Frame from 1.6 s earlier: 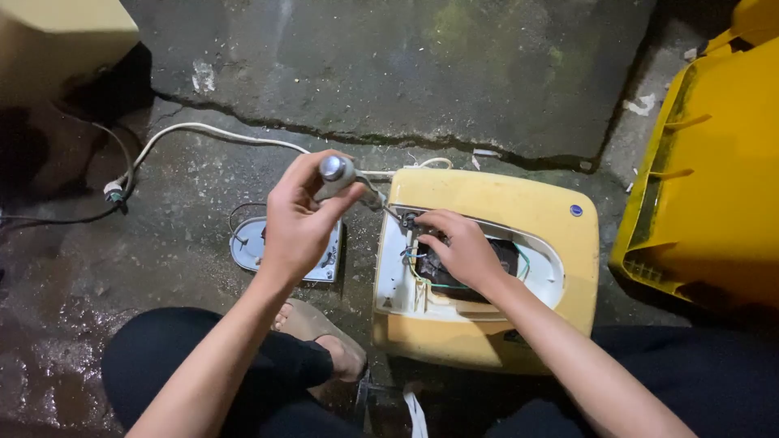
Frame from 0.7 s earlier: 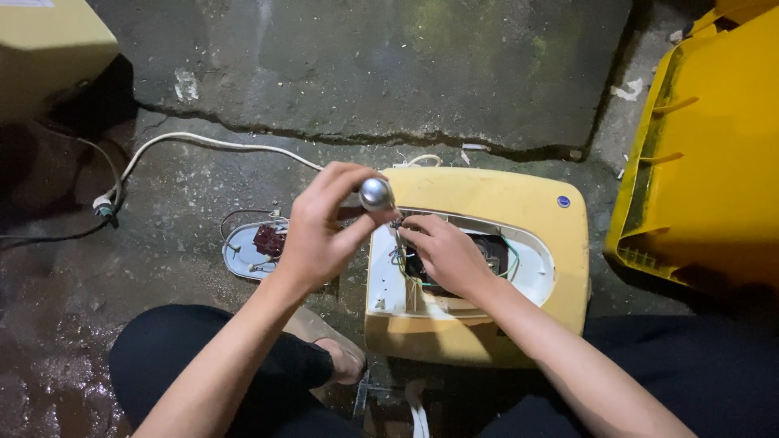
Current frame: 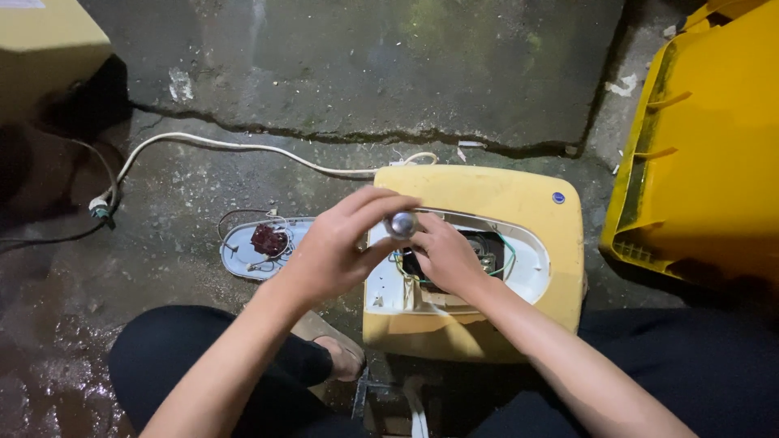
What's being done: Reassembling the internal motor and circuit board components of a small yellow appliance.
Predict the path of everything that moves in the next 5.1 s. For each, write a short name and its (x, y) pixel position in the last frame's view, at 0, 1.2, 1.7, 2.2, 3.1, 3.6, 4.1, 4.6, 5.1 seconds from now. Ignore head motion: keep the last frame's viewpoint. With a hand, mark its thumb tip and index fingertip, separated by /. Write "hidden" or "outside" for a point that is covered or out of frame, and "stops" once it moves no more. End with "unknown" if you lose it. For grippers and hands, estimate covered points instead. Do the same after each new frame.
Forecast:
gray and blue screwdriver with metal cap: (402, 226) (406, 199) (387, 196) (385, 201) (393, 206) (392, 198) (402, 209) (390, 199) (392, 201)
left hand: (406, 239)/(417, 201) (407, 213)/(424, 188) (392, 205)/(397, 172) (407, 215)/(413, 197) (402, 216)/(406, 181) (409, 220)/(413, 191) (405, 221)/(417, 190) (402, 220)/(408, 195) (416, 232)/(418, 191)
right hand: (413, 244)/(409, 248) (405, 226)/(400, 169) (399, 214)/(383, 190) (382, 227)/(367, 208) (381, 230)/(382, 213) (388, 228)/(385, 212) (395, 228)/(396, 219) (381, 229)/(391, 200) (380, 239)/(384, 211)

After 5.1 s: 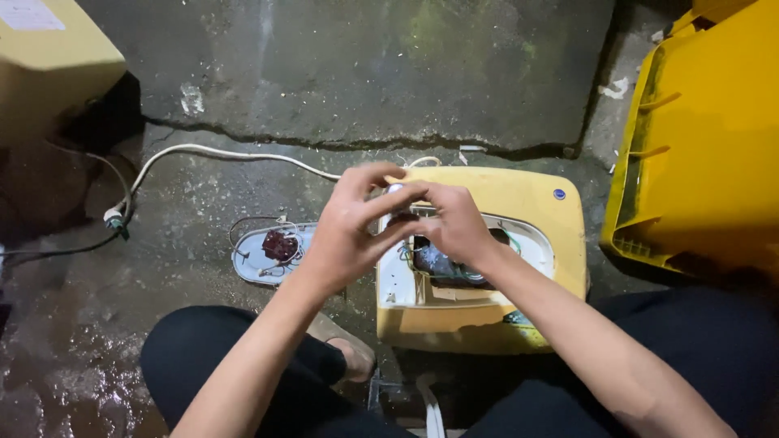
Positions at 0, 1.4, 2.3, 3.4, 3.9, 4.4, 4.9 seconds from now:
gray and blue screwdriver with metal cap: (399, 197) (408, 193) (402, 199) (382, 189) (406, 200) (404, 212) (403, 216)
left hand: (423, 226)/(425, 186) (422, 223)/(432, 179) (409, 206)/(414, 180) (376, 186)/(384, 162) (413, 210)/(420, 171) (396, 231)/(426, 184) (315, 188)/(313, 179)
right hand: (387, 234)/(391, 208) (391, 225)/(394, 199) (386, 209)/(395, 199) (389, 219)/(380, 177) (395, 214)/(406, 192) (406, 227)/(407, 215) (388, 227)/(385, 202)

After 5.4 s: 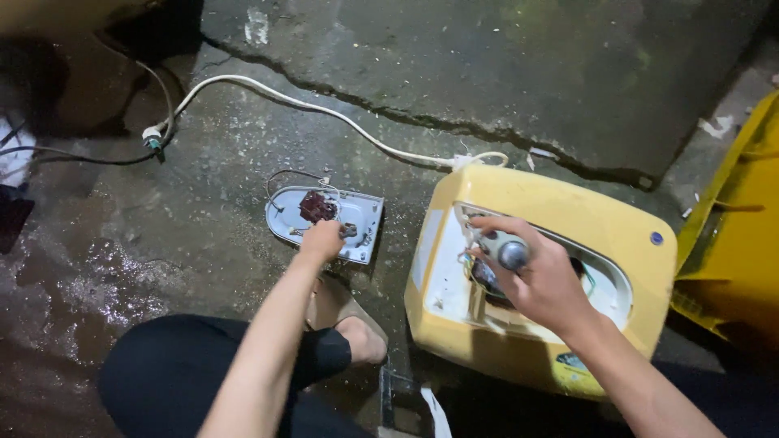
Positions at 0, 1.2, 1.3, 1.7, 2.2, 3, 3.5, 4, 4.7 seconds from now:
gray and blue screwdriver with metal cap: (499, 247) (658, 229) (661, 230) (663, 239) (604, 227) (586, 233) (582, 234) (564, 235) (558, 238)
left hand: (342, 243)/(341, 234) (360, 245)/(362, 237) (359, 243)/(361, 236) (359, 243)/(360, 237) (387, 195)/(395, 186) (478, 237)/(469, 246) (481, 238)/(470, 242) (480, 244)/(477, 238) (475, 243)/(470, 236)
right hand: (481, 254)/(476, 230) (647, 232)/(658, 212) (651, 231)/(653, 213) (661, 240)/(661, 224) (599, 226)/(617, 211) (551, 235)/(574, 219) (546, 236)/(568, 219) (530, 242)/(553, 224) (526, 244)/(547, 224)

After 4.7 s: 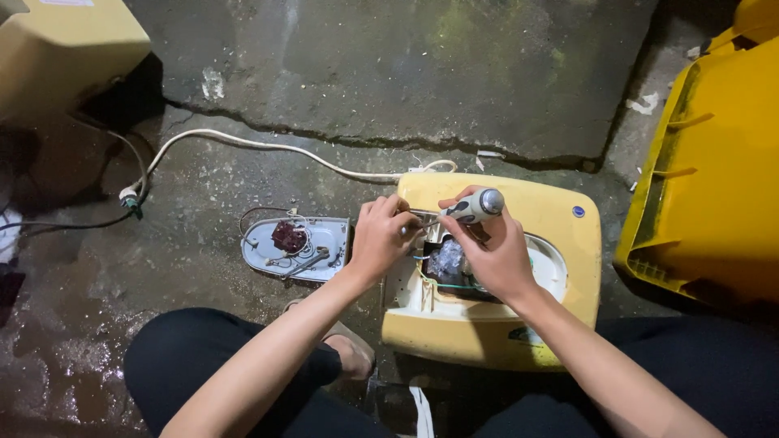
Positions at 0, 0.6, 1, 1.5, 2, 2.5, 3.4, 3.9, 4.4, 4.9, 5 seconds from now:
gray and blue screwdriver with metal cap: (466, 209) (458, 207) (449, 210) (449, 215) (448, 203) (431, 200) (422, 202) (428, 191) (413, 195) (422, 210) (420, 210)
left hand: (422, 233)/(416, 227) (424, 234)/(417, 227) (422, 231)/(417, 224) (421, 231)/(416, 224) (459, 216)/(453, 181) (440, 216)/(437, 186) (430, 216)/(438, 188) (438, 203)/(452, 179) (432, 205)/(437, 185) (427, 217)/(440, 187) (438, 227)/(452, 201)
right hand: (440, 219)/(456, 199) (428, 217)/(451, 206) (421, 217)/(445, 209) (417, 218)/(449, 216) (414, 216)/(444, 209) (445, 232)/(435, 220) (426, 229)/(415, 218) (422, 219)/(417, 206) (413, 222)/(406, 206) (408, 229)/(405, 221) (409, 238)/(408, 217)

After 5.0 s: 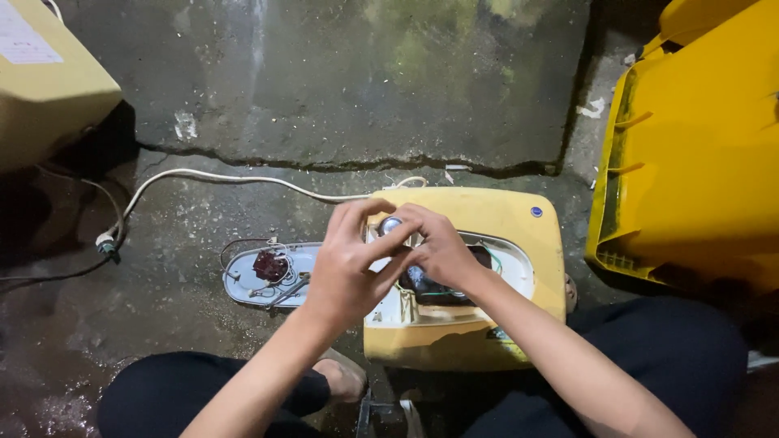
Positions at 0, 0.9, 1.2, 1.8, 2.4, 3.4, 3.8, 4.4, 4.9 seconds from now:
gray and blue screwdriver with metal cap: (392, 229) (395, 225) (387, 225) (396, 229) (391, 227) (402, 233) (407, 235) (392, 227) (411, 232)
left hand: (409, 243)/(418, 218) (406, 238)/(417, 215) (397, 238)/(412, 213) (397, 240)/(405, 197) (397, 233)/(405, 213) (395, 240)/(411, 222) (394, 242)/(410, 227) (388, 227)/(396, 213) (406, 241)/(417, 218)
right hand: (386, 255)/(383, 236) (397, 251)/(393, 246) (395, 245)/(388, 227) (388, 250)/(382, 229) (384, 254)/(384, 241) (414, 258)/(400, 249) (405, 258)/(388, 237) (396, 252)/(377, 227) (413, 254)/(403, 250)

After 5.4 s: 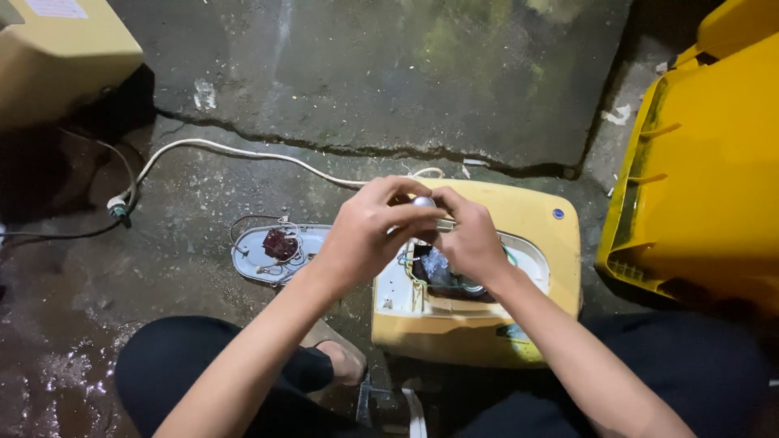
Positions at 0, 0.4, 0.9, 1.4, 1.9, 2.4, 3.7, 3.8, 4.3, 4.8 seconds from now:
gray and blue screwdriver with metal cap: (424, 207) (427, 216) (431, 224) (423, 206) (427, 224) (429, 219) (426, 211) (423, 209) (434, 215) (425, 222)
left hand: (424, 227)/(439, 214) (424, 226)/(433, 214) (422, 228)/(445, 210) (439, 227)/(449, 211) (425, 238)/(448, 222) (437, 235)/(456, 199) (430, 223)/(435, 180) (429, 229)/(440, 186) (437, 219)/(443, 193) (422, 235)/(444, 217)
right hand: (410, 234)/(419, 206) (413, 241)/(407, 218) (413, 240)/(415, 228) (420, 226)/(425, 216) (418, 239)/(402, 218) (421, 234)/(423, 227) (421, 236)/(413, 223) (418, 239)/(412, 224) (413, 222)/(430, 219) (423, 241)/(402, 220)

